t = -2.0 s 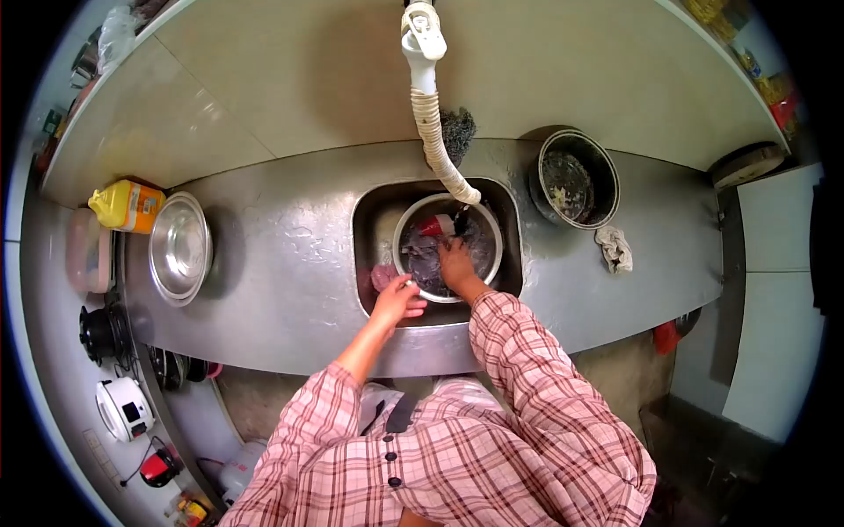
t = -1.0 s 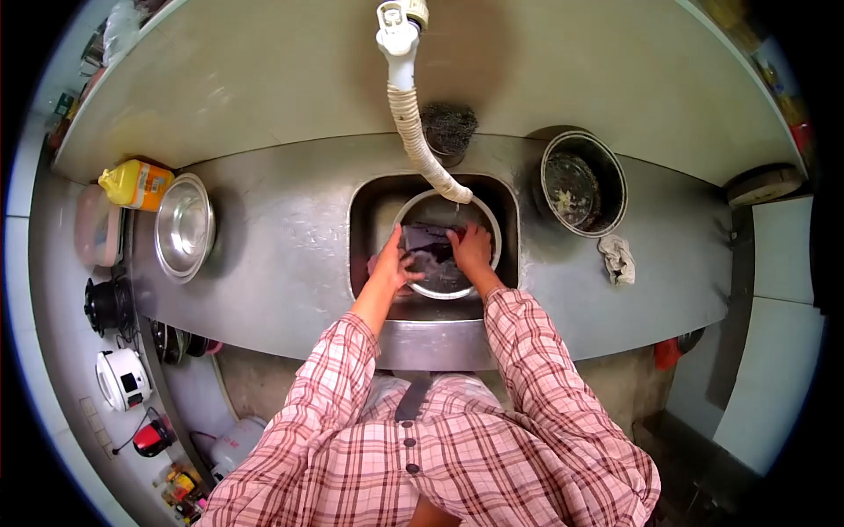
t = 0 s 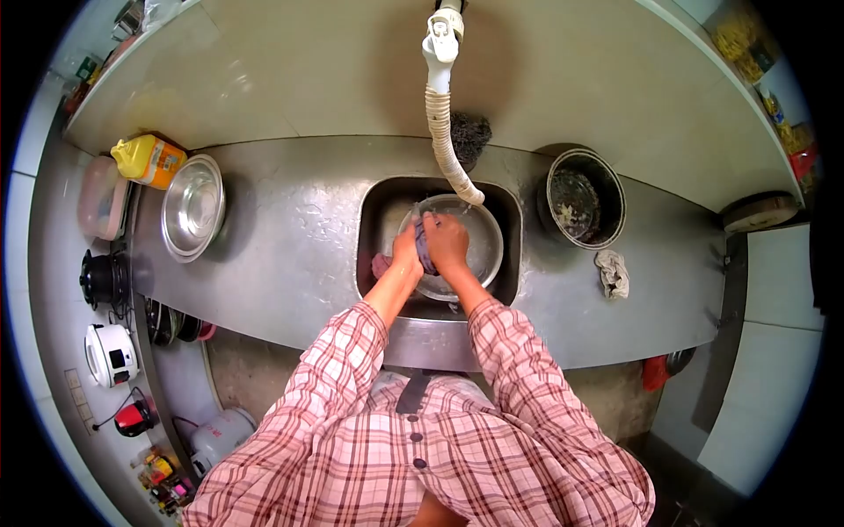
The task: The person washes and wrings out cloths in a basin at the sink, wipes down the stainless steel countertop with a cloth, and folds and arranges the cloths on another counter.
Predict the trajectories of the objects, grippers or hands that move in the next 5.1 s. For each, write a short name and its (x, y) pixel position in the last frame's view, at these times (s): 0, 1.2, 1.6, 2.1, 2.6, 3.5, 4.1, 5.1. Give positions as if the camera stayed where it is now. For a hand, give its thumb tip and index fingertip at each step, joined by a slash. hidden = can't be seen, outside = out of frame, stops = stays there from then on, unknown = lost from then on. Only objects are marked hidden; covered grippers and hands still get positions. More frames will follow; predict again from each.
gray cloth with red and black stripes: (423, 245) (416, 247) (435, 242) (431, 252) (440, 251) (430, 244) (436, 273) hidden
left hand: (411, 214)/(425, 222) (413, 222)/(427, 227) (418, 239)/(414, 240) (417, 231)/(429, 253) (432, 226)/(447, 243) (454, 257)/(444, 265) (435, 274)/(463, 273) (444, 259)/(439, 257)
right hand: (426, 212)/(431, 220) (416, 229)/(419, 232) (457, 235)/(463, 228) (449, 260)/(441, 250) (458, 226)/(449, 221) (421, 226)/(424, 223) (453, 236)/(418, 221) (417, 221)/(416, 223)

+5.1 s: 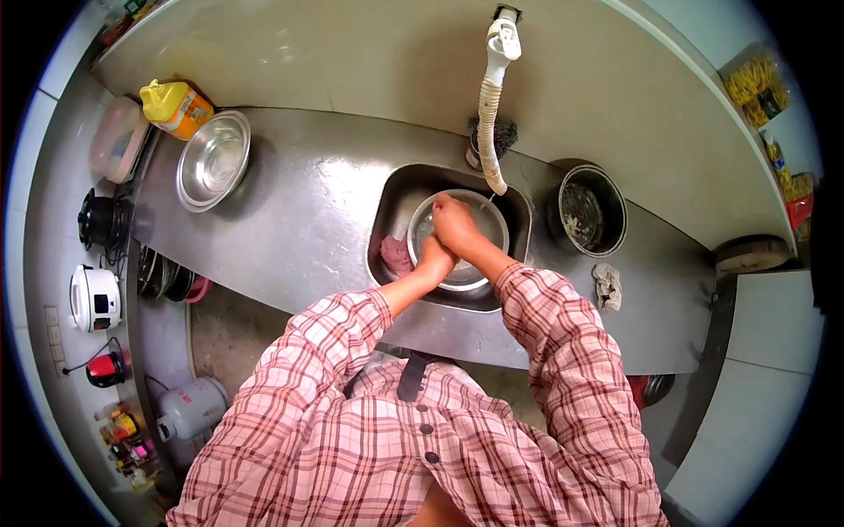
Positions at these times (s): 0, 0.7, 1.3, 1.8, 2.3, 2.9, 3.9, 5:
gray cloth with red and black stripes: hidden hidden (371, 269) (196, 334) (142, 362) (100, 248) (141, 180) (148, 192)
left hand: (458, 245)/(452, 243) (451, 253)/(436, 247) (361, 248)/(367, 251) (181, 331)/(182, 328) (126, 349)/(133, 359) (99, 259)/(95, 253) (131, 289)/(134, 288) (136, 247)/(140, 246)
right hand: (440, 204)/(438, 206) (435, 234)/(444, 225) (393, 269)/(390, 255) (211, 329)/(197, 316) (133, 346)/(137, 340) (104, 232)/(93, 222) (133, 199)/(134, 190) (145, 223)/(142, 208)

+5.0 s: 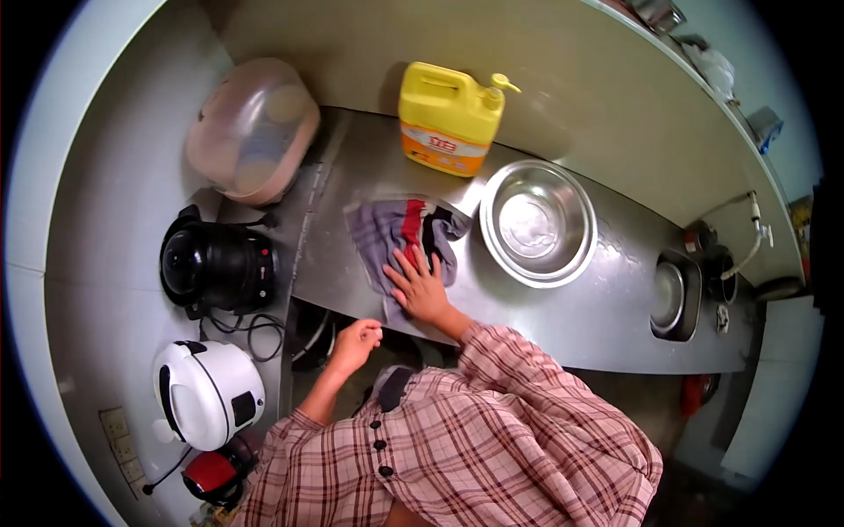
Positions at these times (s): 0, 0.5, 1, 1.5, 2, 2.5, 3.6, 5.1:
gray cloth with red and black stripes: (404, 242) (568, 318) (602, 282) (465, 241) (622, 235) (605, 285) (599, 298) (483, 282)
stack of steel bowls: (538, 224) (538, 224) (521, 227) (382, 268) (442, 255) (522, 230) (563, 231) (578, 218)
yellow detergent jug with pump: (450, 119) (450, 119) (450, 119) (450, 119) (450, 119) (450, 119) (450, 119) (385, 168)
left hand: (377, 331)/(379, 327) (506, 234)/(492, 243) (481, 263)/(479, 262) (363, 325)/(360, 320) (411, 305)/(413, 301) (486, 281)/(490, 278) (514, 250)/(509, 249) (373, 129)/(370, 122)
right hand: (396, 291)/(389, 267) (576, 343)/(578, 322) (593, 302)/(589, 294) (441, 288)/(431, 267) (605, 235)/(610, 222) (608, 302)/(617, 282) (614, 277)/(604, 269) (479, 314)/(470, 293)

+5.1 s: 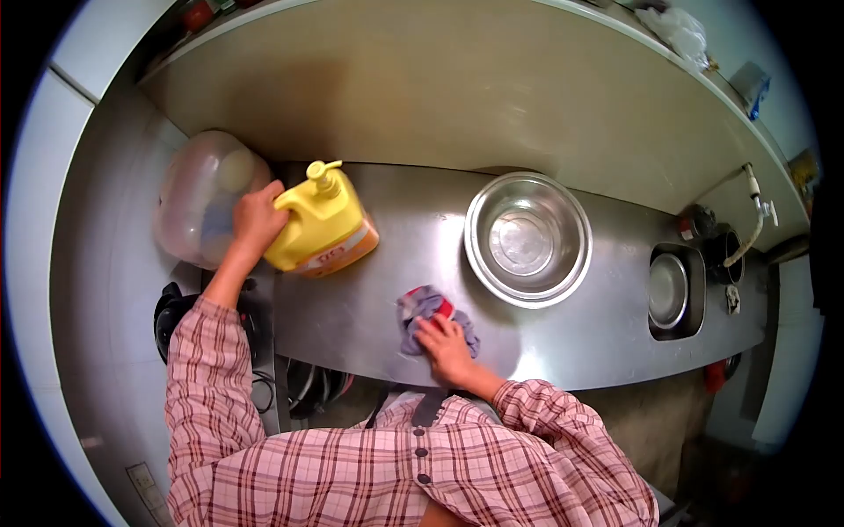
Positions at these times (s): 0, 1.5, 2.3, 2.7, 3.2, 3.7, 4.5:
gray cloth with red and black stripes: (433, 319) (432, 274) (573, 305) (451, 311) (513, 188) (639, 228) (591, 184)
stack of steel bowls: (527, 240) (527, 240) (523, 235) (388, 269) (410, 286) (455, 256) (446, 242)
yellow detergent jug with pump: (320, 225) (322, 190) (321, 177) stops
left hand: (283, 205)/(280, 199) (284, 165)/(280, 157) (470, 259)/(464, 255) (345, 327)/(338, 315) (372, 343)/(363, 335) (414, 303)/(408, 303) (415, 288)/(414, 288)
right hand: (433, 350)/(419, 332) (428, 300)/(434, 272) (579, 315)/(590, 300) (418, 326)/(406, 310) (515, 205)/(511, 188) (650, 220)/(653, 216) (609, 182)/(616, 171)

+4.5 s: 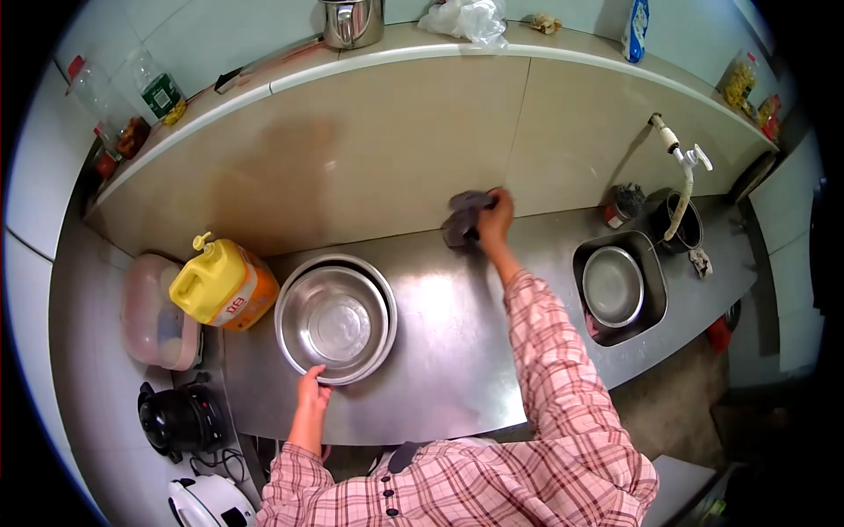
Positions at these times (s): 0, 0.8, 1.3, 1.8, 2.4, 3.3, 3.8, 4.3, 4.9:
gray cloth with red and black stripes: (466, 219) (261, 193) (382, 231) (429, 258) (593, 230) (584, 267) (538, 356) (481, 364) (563, 395)
stack of steel bowls: (335, 319) (336, 339) (337, 338) (330, 301) stops
left hand: (321, 366)/(322, 366) (319, 385)/(316, 382) (317, 382)/(317, 379) (321, 348)/(320, 346) (317, 338)/(326, 341) (349, 374)/(355, 378) (401, 382)/(402, 381) (382, 390)/(381, 385) (399, 391)/(397, 384)
right hand: (486, 209)/(490, 195) (260, 209)/(244, 201) (384, 254)/(369, 240) (409, 285)/(402, 268) (584, 225)/(593, 221) (582, 272)/(589, 266) (531, 374)/(535, 358) (474, 374)/(478, 366) (560, 424)/(556, 408)

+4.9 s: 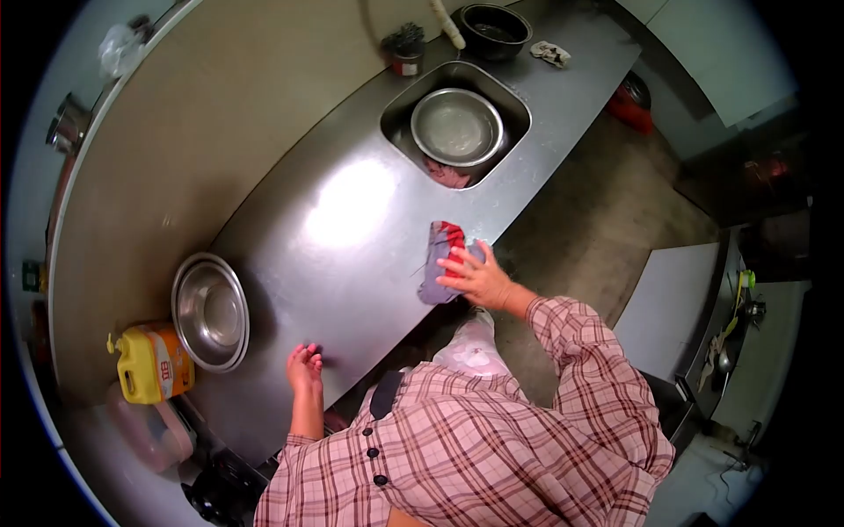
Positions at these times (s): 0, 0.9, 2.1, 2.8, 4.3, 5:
gray cloth with red and black stripes: (444, 261) (593, 100) (504, 155) (441, 136) (449, 117) (455, 82)
left hand: (303, 349)/(301, 344) (437, 257)/(436, 256) (474, 228)/(476, 229) (450, 214)/(454, 216) (432, 129)/(425, 138) (445, 100)/(440, 92)
right hand: (467, 291)/(443, 278) (594, 84)/(602, 82) (498, 169)/(502, 148) (459, 143)/(451, 143) (464, 109)/(461, 102) (466, 94)/(466, 89)

